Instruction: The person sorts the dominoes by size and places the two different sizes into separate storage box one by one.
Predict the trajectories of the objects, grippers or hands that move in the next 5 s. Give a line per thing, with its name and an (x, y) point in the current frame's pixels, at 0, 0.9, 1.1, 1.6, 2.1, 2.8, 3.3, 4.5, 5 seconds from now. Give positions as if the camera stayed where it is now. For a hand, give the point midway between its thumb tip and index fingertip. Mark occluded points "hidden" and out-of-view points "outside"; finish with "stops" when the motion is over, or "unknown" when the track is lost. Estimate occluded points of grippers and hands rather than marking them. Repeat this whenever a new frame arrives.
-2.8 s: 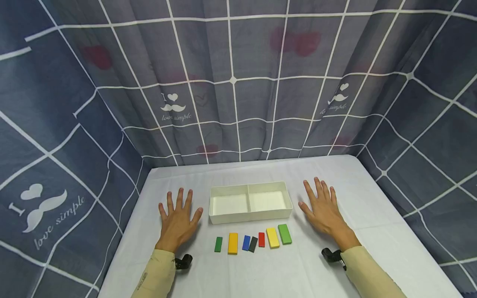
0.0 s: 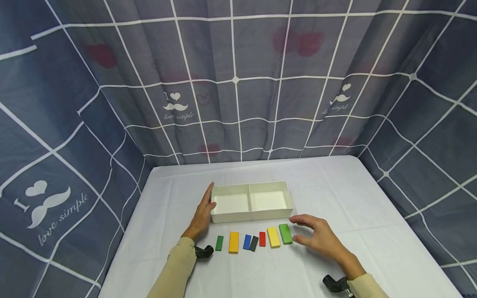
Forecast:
large light green domino: (285, 233) (285, 233) (285, 233) (285, 234) (287, 234) (287, 224) (284, 217) (272, 201) (264, 198)
right hand: (292, 232) (287, 237) (286, 236) (285, 237) (287, 236) (288, 227) (286, 220) (273, 204) (264, 200)

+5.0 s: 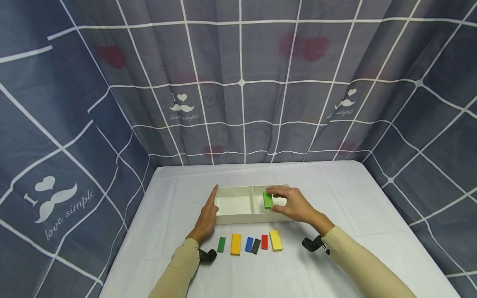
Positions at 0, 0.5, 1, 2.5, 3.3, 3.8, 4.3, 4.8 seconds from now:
large light green domino: (268, 200) (261, 201) (258, 204) stops
right hand: (268, 202) (260, 202) (257, 204) (254, 207) (264, 201) (271, 202) (276, 207) (280, 214)

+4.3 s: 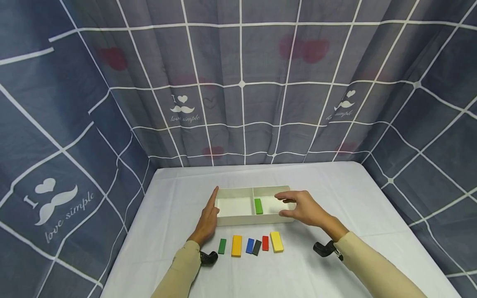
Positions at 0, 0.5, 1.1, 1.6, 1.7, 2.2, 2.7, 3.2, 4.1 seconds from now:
right hand: (277, 208) (281, 215) (282, 226) (281, 237) (280, 239) (277, 242) stops

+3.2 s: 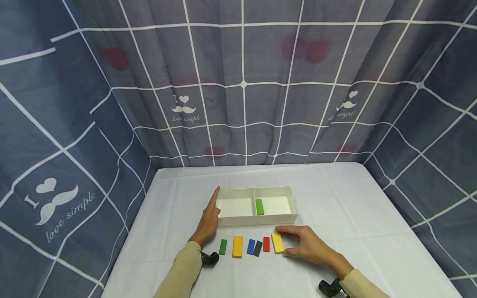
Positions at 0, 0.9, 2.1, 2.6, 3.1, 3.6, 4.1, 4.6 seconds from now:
large yellow domino: (277, 243) (278, 242) (282, 233) (284, 223) (283, 216) (280, 207) (276, 202) (272, 203)
right hand: (277, 244) (278, 244) (283, 236) (286, 226) (285, 218) (282, 209) (278, 204) (272, 204)

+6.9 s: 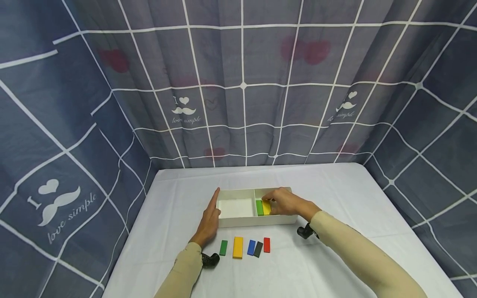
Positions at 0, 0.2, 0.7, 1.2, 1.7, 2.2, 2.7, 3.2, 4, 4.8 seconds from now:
right hand: (264, 209) (265, 208) (268, 203) (274, 202) (276, 206) (274, 213) (267, 219) (260, 227) (247, 241) (239, 248)

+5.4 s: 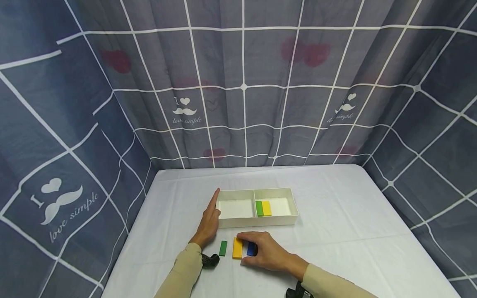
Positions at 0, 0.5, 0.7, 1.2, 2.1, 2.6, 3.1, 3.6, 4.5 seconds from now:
large orange domino: (238, 248) (238, 249) (238, 249) (241, 245) (256, 225) (268, 209) (274, 205) stops
right hand: (236, 252) (236, 251) (236, 251) (239, 247) (255, 228) (268, 212) (274, 206) (275, 207) (271, 209)

